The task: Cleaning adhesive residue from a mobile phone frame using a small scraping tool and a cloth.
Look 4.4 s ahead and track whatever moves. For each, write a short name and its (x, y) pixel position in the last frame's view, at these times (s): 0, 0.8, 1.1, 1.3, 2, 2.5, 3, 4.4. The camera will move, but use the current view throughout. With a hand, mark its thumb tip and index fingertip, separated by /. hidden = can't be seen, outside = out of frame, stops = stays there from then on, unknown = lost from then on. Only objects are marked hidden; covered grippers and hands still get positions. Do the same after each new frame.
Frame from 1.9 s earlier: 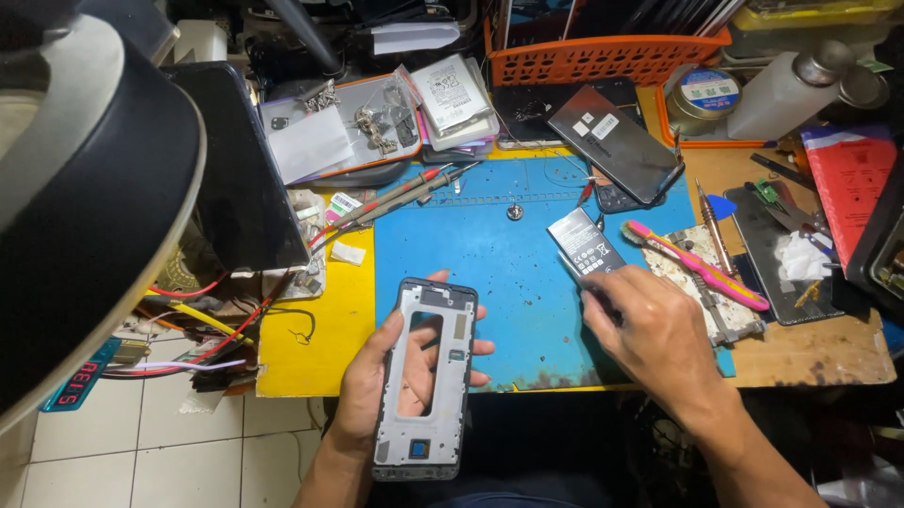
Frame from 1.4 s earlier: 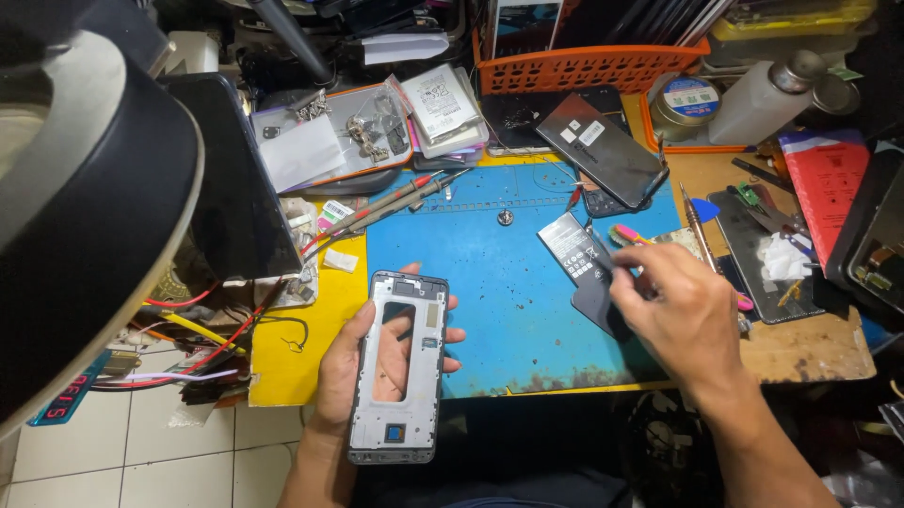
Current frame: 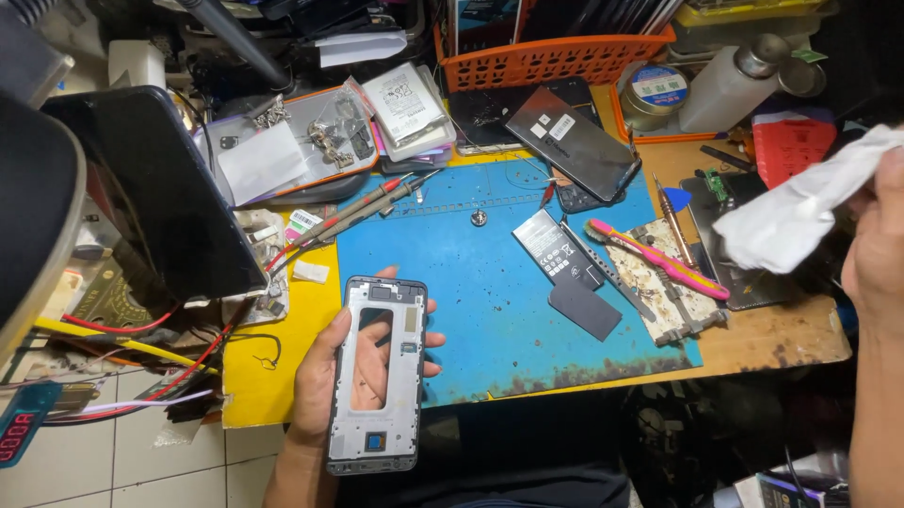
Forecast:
grey and black phone midframe: (379, 374) (329, 393) (336, 379) (336, 383) (299, 410) (285, 416) stops
white tissue cloth: (798, 209) (433, 309) (523, 273) (517, 280) (422, 331) (414, 288) (396, 281) (370, 280)
left hand: (346, 310)/(393, 269) (275, 332)/(337, 278) (286, 322)/(339, 268) (287, 326)/(341, 272) (242, 354)/(306, 296) (226, 360)/(293, 303) (229, 365)/(304, 307) (220, 365)/(285, 304)
right hand: (890, 157)/(874, 139) (482, 294)/(457, 297) (522, 223)/(501, 208) (523, 268)/(506, 247) (429, 302)/(419, 283) (467, 286)/(438, 275) (435, 276)/(404, 261) (438, 284)/(389, 273)

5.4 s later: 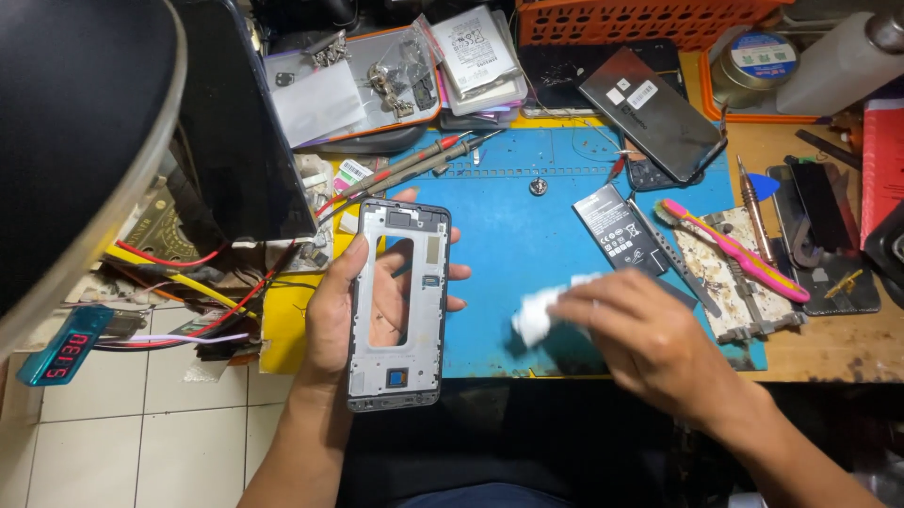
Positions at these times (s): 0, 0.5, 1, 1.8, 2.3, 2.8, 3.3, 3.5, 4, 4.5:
grey and black phone midframe: (400, 305) (412, 305) (440, 311) (475, 344) (486, 346) (507, 349) (513, 352) (513, 354) (508, 352) (463, 349)
white tissue cloth: (541, 312) (536, 345) (660, 245) (820, 238) stops
metal tweezers: (675, 257) (675, 257) (688, 248) (707, 234) (682, 267) (535, 283) (528, 274) (531, 276) (524, 273) (571, 291)
left hand: (362, 239)/(412, 195) (377, 237)/(422, 193) (415, 241)/(464, 207) (455, 256)/(512, 251) (461, 262)/(512, 248) (472, 283)/(489, 256) (501, 283)/(510, 261) (505, 284)/(510, 264) (505, 281)/(511, 263) (505, 284)/(506, 282)
right hand: (583, 323)/(552, 305) (575, 354)/(542, 340) (704, 270)/(684, 240) (702, 229)/(699, 203) (679, 270)/(652, 228) (546, 303)/(550, 295) (525, 293)/(525, 258) (530, 292)/(526, 267) (522, 292)/(523, 265) (561, 300)/(548, 276)

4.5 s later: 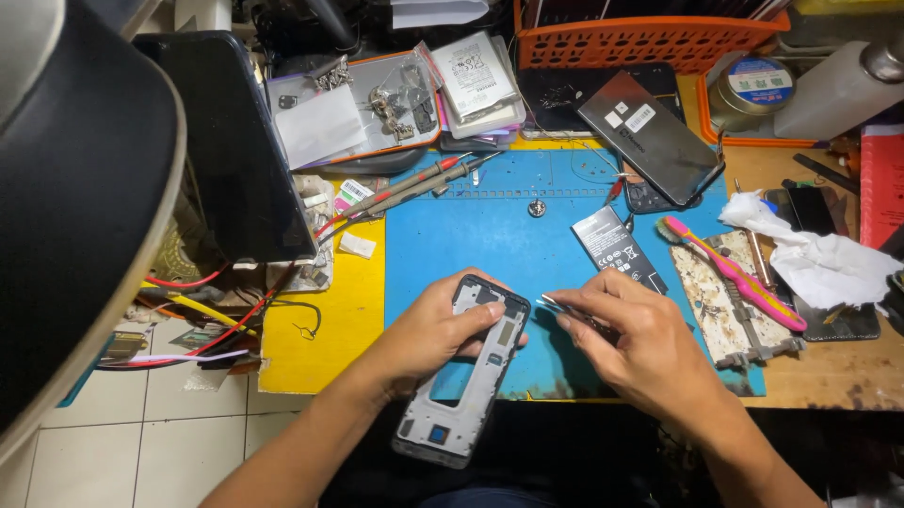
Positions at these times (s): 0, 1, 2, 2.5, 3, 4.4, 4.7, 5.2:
metal tweezers: (572, 313) (556, 309) (549, 304) (552, 305) (560, 298) outside (757, 257) outside
pink and yellow toothbrush: (732, 272) (732, 272) (732, 272) (732, 272) (732, 272) (732, 272) (712, 252) outside
left hand: (506, 305)/(507, 303) (513, 316)/(486, 275) (508, 310)/(485, 261) (506, 310)/(485, 261) (507, 313)/(484, 264) (489, 277)/(489, 282) stops
right hand: (562, 322)/(549, 297) (555, 320)/(538, 301) (541, 309)/(532, 301) (545, 312)/(536, 301) (543, 303)/(533, 290) outside (713, 275)/(730, 226) outside

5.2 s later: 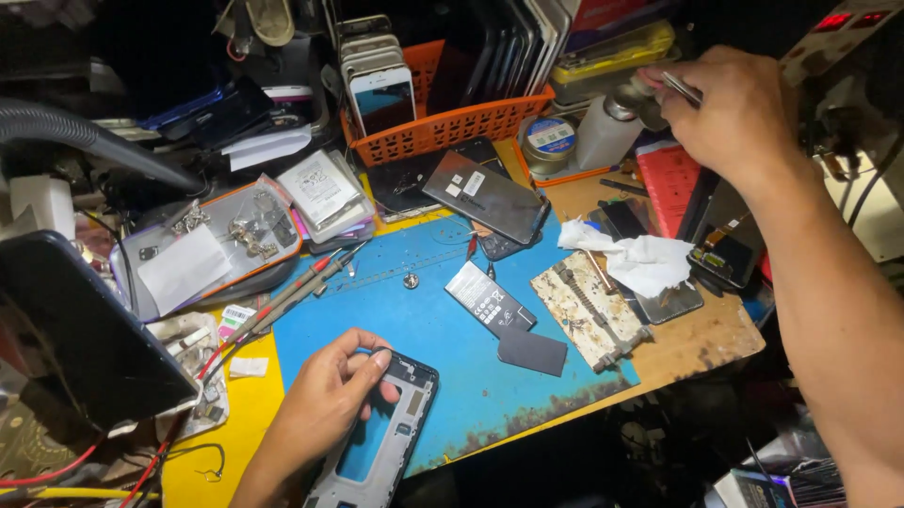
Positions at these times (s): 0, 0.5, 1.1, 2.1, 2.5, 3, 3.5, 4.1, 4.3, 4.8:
grey and black phone midframe: (373, 437) (405, 405) (411, 378) (387, 439) (389, 437) (390, 429) (387, 421) (373, 380) (367, 376) (359, 368)
metal tweezers: (681, 89) (654, 93) (646, 95) (447, 366) (463, 375) (466, 389) (466, 419) (469, 454) (473, 452) (478, 457)
pink and yellow toothbrush: (650, 82) hidden hidden (418, 352) (437, 364) (437, 378) (430, 403) (431, 439) stops
left hand: (385, 354)/(388, 362) (395, 349)/(401, 368) (392, 337)/(407, 343) (391, 343)/(414, 365) (384, 346)/(414, 349) (383, 340)/(413, 355) (372, 333)/(399, 354) (328, 306)/(366, 306) (311, 308)/(351, 292) (294, 312)/(329, 324)
right hand: (661, 89)/(651, 66) (647, 105)/(627, 100) (648, 96)/(621, 92) (452, 351)/(422, 350) (473, 359)/(449, 369) (481, 379)/(438, 376) (473, 402)/(428, 400) (477, 434)/(430, 436) (480, 431)/(431, 430) (479, 441)/(432, 430)

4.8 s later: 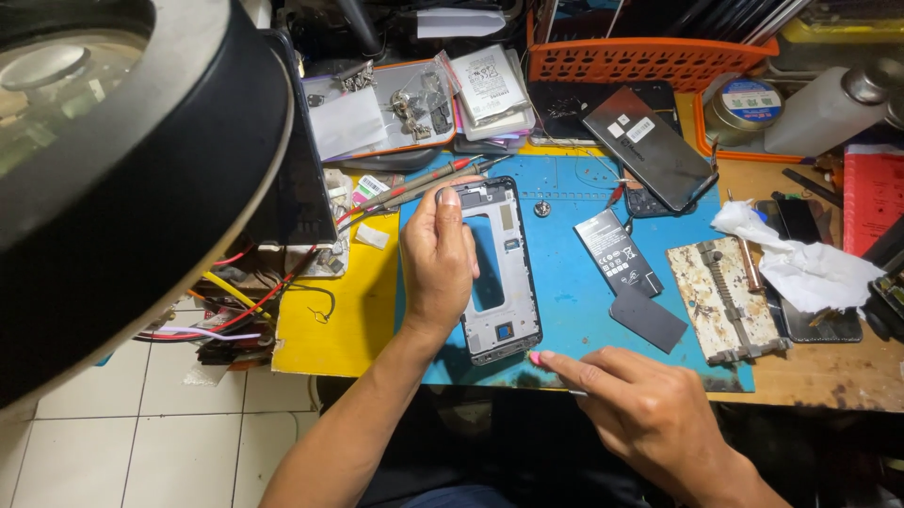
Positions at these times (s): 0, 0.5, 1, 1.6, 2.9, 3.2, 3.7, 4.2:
grey and black phone midframe: (490, 271) (492, 268) (476, 256) (453, 290) (454, 302) (461, 301) (478, 280) (481, 284)
metal tweezers: (579, 394) (533, 398) (560, 393) (557, 322) (528, 370) (564, 344) (541, 359) (518, 405)
pink and yellow toothbrush: (538, 358) (496, 364) (516, 358) (531, 294) (483, 332) (522, 306) (496, 326) (472, 369)
left hand: (449, 196)/(473, 220) (447, 198)/(479, 203) (418, 206)/(428, 181) (408, 338)/(383, 307) (420, 358)/(412, 333) (418, 345)/(426, 338) (457, 343)/(448, 328) (456, 341)/(448, 335)
right hand: (580, 380)/(541, 353) (537, 383)/(498, 357) (548, 383)/(519, 348) (566, 328)/(532, 292) (520, 366)/(483, 322) (557, 339)/(524, 302) (538, 349)/(498, 319) (520, 383)/(478, 361)

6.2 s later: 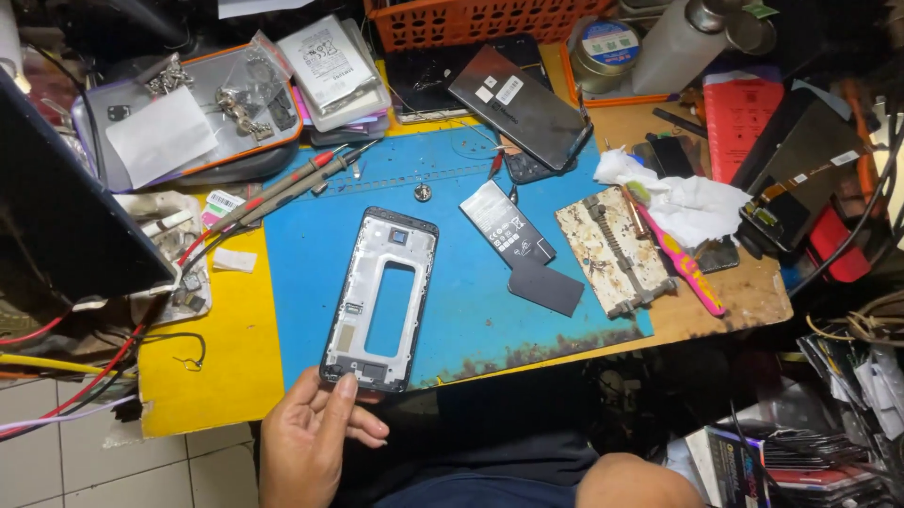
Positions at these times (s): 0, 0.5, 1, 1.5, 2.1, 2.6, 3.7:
grey and black phone midframe: (381, 299) (380, 300) (376, 311) (370, 329) (369, 318) (369, 317) (406, 367)
metal tweezers: hidden (532, 273) (532, 239) (505, 218) (482, 197) (503, 233) (511, 263)
left hand: (352, 380)/(359, 375) (345, 379)/(356, 356) (332, 385)/(344, 362) (297, 366)/(312, 331) (315, 337)/(312, 314) (316, 337)/(311, 313) (389, 424)/(367, 420)
right hand: outside/(551, 482) (509, 283)/(483, 269) (484, 244)/(470, 222) (467, 247)/(476, 217) (446, 230)/(461, 208) (469, 264)/(479, 248) (476, 284)/(491, 269)

